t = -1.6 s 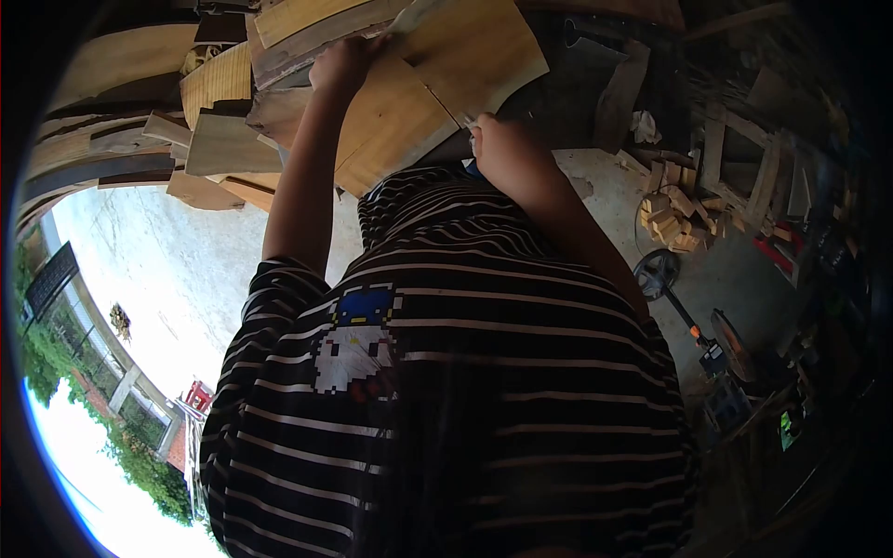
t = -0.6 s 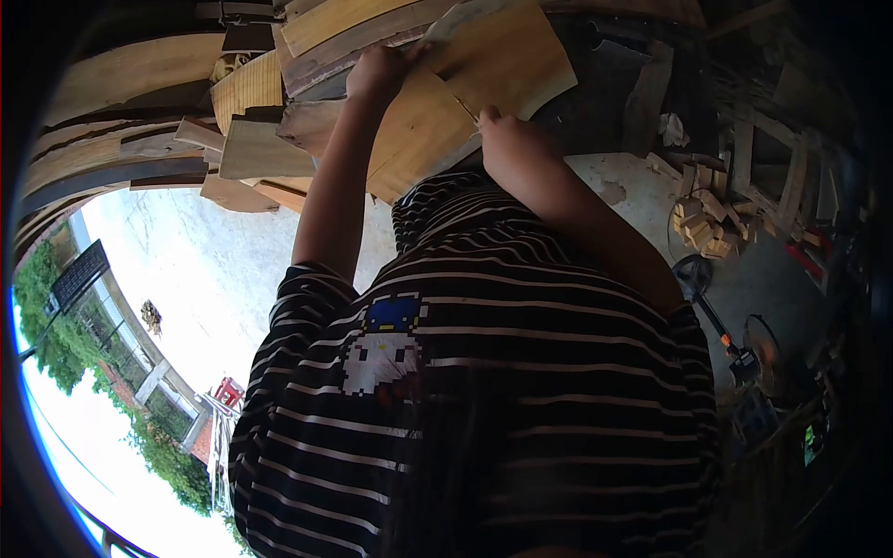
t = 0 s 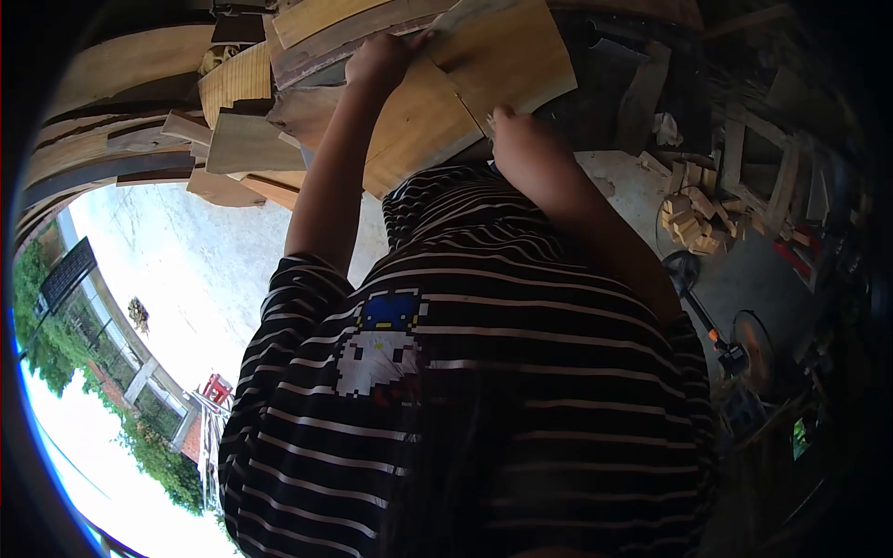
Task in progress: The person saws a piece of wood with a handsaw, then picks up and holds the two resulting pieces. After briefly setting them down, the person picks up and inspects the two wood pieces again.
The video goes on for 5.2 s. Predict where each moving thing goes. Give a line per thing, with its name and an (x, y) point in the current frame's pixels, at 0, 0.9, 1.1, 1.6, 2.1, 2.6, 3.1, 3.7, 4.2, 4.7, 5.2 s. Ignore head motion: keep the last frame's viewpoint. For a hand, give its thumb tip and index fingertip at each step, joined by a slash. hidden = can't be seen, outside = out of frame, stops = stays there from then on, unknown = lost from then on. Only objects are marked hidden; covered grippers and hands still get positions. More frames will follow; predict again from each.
hacksaw blade with cloth-wrapped handle: (484, 123) (471, 112) (479, 131) (483, 129) (487, 129) (473, 122) (483, 128) (477, 113) (468, 113) (496, 129) (501, 123)
live-edge wooden board: (423, 112) (422, 113) (415, 116) (412, 112) (413, 112) (410, 116) (404, 121) stops
left hand: (432, 38)/(396, 58) (436, 35)/(401, 53) (423, 37)/(390, 56) (416, 38)/(383, 63) (418, 37)/(388, 63) (411, 47)/(390, 41) (400, 45)/(388, 37) (412, 42)/(400, 36) (407, 45)/(393, 41) (395, 46)/(381, 41) (409, 46)/(396, 41)
right hand: (502, 132)/(506, 131) (496, 125)/(498, 125) (491, 136)/(500, 138) (497, 141)/(507, 146) (495, 141)/(507, 146) (489, 137)/(500, 142) (497, 144)/(508, 149) (487, 120)/(497, 124) (482, 121)/(494, 125) (513, 146)/(526, 153) (512, 141)/(523, 146)

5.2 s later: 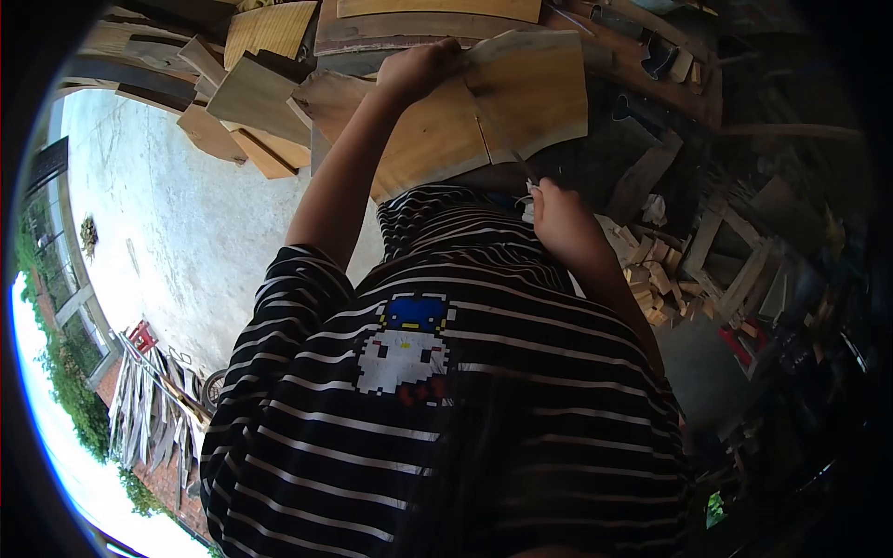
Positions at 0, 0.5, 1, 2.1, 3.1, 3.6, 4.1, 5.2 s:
hacksaw blade with cloth-wrapped handle: (523, 166) (506, 151) (501, 143) (517, 174) (485, 131) (507, 161) (487, 137) (506, 167)
right hand: (529, 185)/(534, 192) (512, 158)/(519, 168) (505, 150)/(512, 156) (524, 188)/(530, 199) (494, 143)/(497, 148) (512, 176)/(514, 185) (497, 143)/(501, 153) (508, 176)/(513, 187)

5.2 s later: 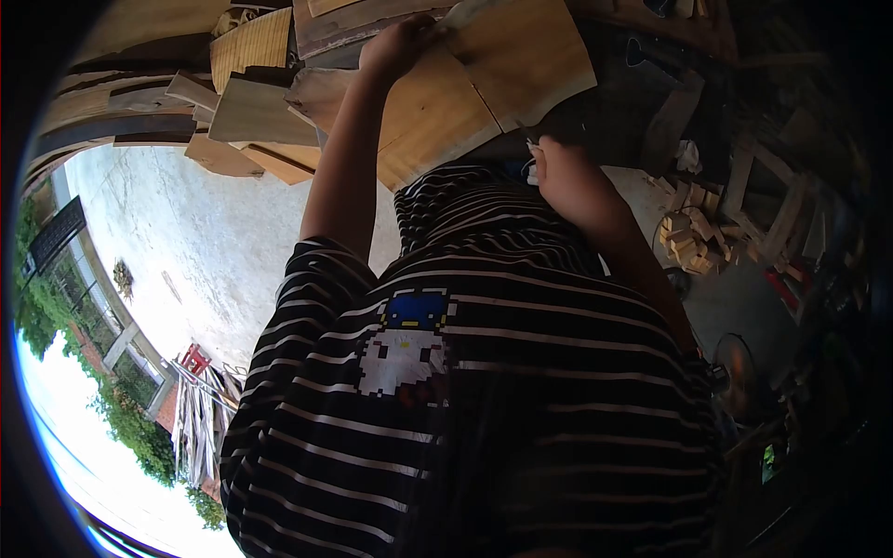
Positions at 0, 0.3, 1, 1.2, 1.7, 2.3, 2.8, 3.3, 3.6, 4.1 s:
hacksaw blade with cloth-wrapped handle: (523, 134) (490, 100) (526, 125) (550, 153) (541, 164) (559, 188) (553, 186) (511, 107) stops
live-edge wooden board: (430, 109) (439, 112) (371, 132) (381, 160) (428, 207) (452, 204) (408, 193) (441, 116) (450, 104) (450, 106)
left hand: (444, 31)/(431, 23) (460, 42)/(444, 33) (493, 58)/(478, 50) (504, 93)/(494, 80) (494, 193)/(491, 161) (506, 217)/(504, 175) (518, 142)/(500, 121) (481, 35)/(460, 23) (501, 16)/(473, 22) (501, 19)/(471, 22)
right hand: (528, 144)/(535, 154) (497, 105)/(507, 114) (541, 152)/(548, 158) (561, 172)/(570, 177) (576, 225)/(587, 225) (577, 238)/(583, 235) (565, 196)/(571, 194) (527, 124)/(535, 128) (525, 116)/(533, 123) (522, 112)/(530, 122)

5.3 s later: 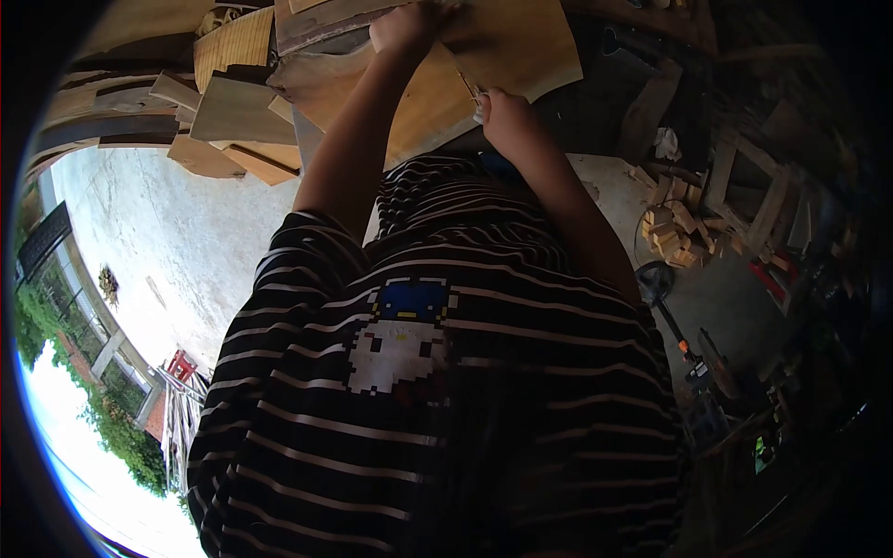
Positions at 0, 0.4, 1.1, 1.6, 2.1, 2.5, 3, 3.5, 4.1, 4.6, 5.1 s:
hacksaw blade with cloth-wrapped handle: (469, 86) (472, 85) (506, 125) (470, 101) (480, 114) (467, 99) (469, 110) (493, 128) (487, 111) (458, 92) (469, 103)
live-edge wooden board: (424, 100) (429, 99) (431, 104) (421, 104) (415, 102) (411, 104) (407, 106) (415, 104) (415, 101) (411, 106) (419, 111)
left hand: (462, 7)/(432, 18) (475, 14)/(445, 15) (464, 12)/(435, 20) (449, 15)/(417, 19) (445, 10)/(418, 12) (437, 11)/(411, 17) (427, 8)/(401, 15) (442, 12)/(412, 19) (436, 8)/(405, 22) (444, 10)/(412, 22) (466, 26)/(433, 26)
right hand: (485, 102)/(493, 110) (485, 101)/(494, 110) (512, 136)/(521, 147) (480, 111)/(488, 126) (495, 132)/(502, 143) (478, 108)/(486, 120) (485, 123)/(493, 135) (502, 140)/(511, 154) (491, 123)/(497, 136) (468, 103)/(476, 114) (475, 110)/(485, 119)

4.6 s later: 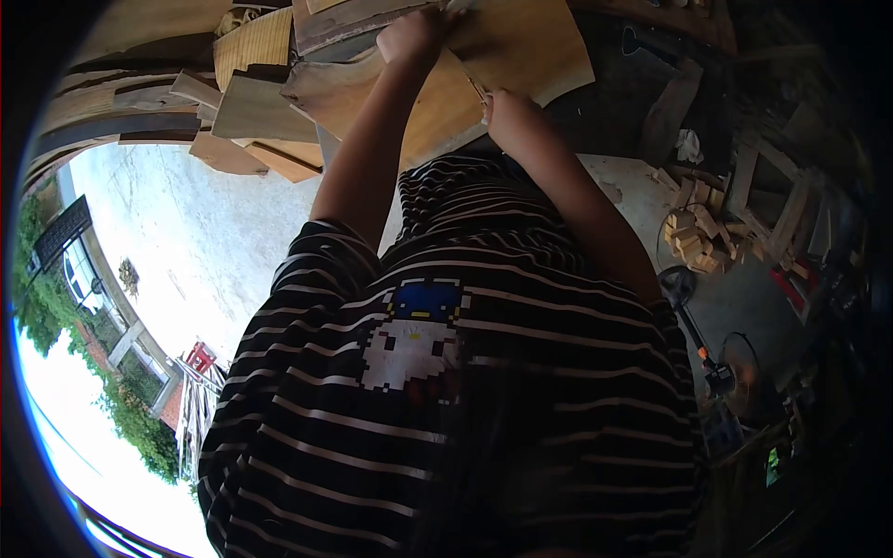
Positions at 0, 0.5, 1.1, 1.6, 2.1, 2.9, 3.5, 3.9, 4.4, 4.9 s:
hacksaw blade with cloth-wrapped handle: (479, 92) (490, 103) (542, 145) (575, 104) (614, 25) (615, 10) outside (663, 5) (636, 25) hidden
live-edge wooden board: (433, 106) (440, 110) (429, 101) (424, 112) (430, 109) (425, 107) (413, 124) (429, 110) (444, 98) (435, 99)
squarish wooden board piece: hidden hidden hidden hidden (530, 55) (535, 64) (526, 64) (623, 96) (635, 150) (637, 158)
left hand: (463, 9)/(431, 22) (485, 25)/(452, 25) (448, 13)/(424, 22) (455, 50)/(439, 21) (457, 61)/(442, 20) (463, 56)/(449, 8) (451, 64)/(441, 9) (459, 54)/(459, 15) (506, 58)/(508, 39) (633, 159)/(640, 100)
right hand: (489, 103)/(497, 114) (495, 110)/(506, 120) (572, 184)/(581, 200) (591, 164)/(598, 172) (562, 64)/(592, 41) (569, 49)/(584, 40) (577, 30)/(576, 23) (647, 77)/(631, 66) (631, 120)/(605, 111) (625, 129)/(603, 116)

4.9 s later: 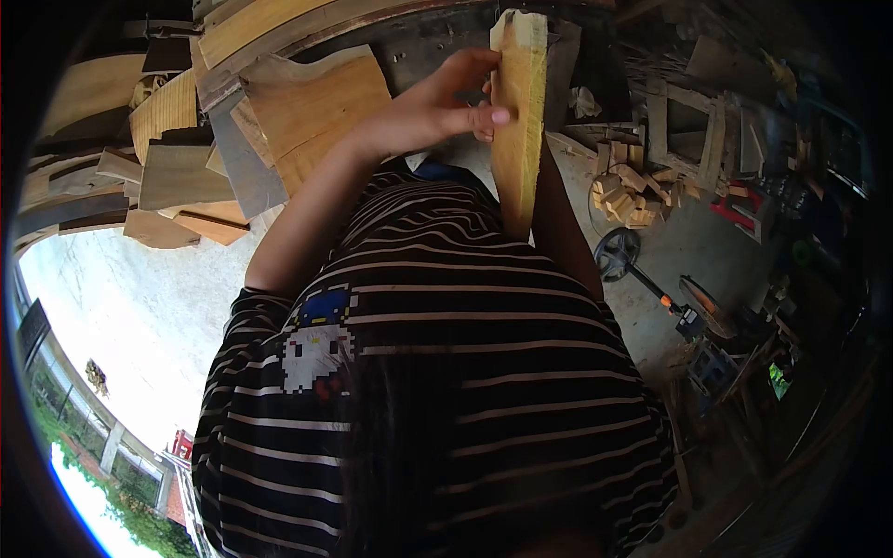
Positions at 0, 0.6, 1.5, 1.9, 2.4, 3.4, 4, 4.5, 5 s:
hacksaw blade with cloth-wrapped handle: hidden hidden (740, 134) (700, 67) (692, 64) (716, 124) (612, 338) (367, 471) (319, 477)
live-edge wooden board: (318, 114) (318, 114) (330, 122) (328, 122) (326, 119) (330, 118) (341, 133) (464, 379) (386, 462)
squarish wooden board piece: (519, 119) (558, 108) (628, 77) (648, 72) (642, 74) (653, 130) (526, 313) (383, 450) (277, 474)
left hand: (503, 112)/(503, 61) (536, 114)/(543, 92) (285, 170)/(286, 170) (289, 160)/(291, 163) (286, 154)/(292, 159) (277, 142)/(280, 153) (303, 148)/(311, 122) (467, 348)/(484, 334) (409, 453)/(418, 445)
right hand: (506, 98)/(482, 94) (600, 96)/(582, 84) (671, 108)/(676, 113) (677, 68)/(692, 73) (676, 73)/(686, 71) (686, 139)/(694, 144) (560, 345)/(562, 341) (369, 460)/(371, 454) (293, 468)/(303, 473)

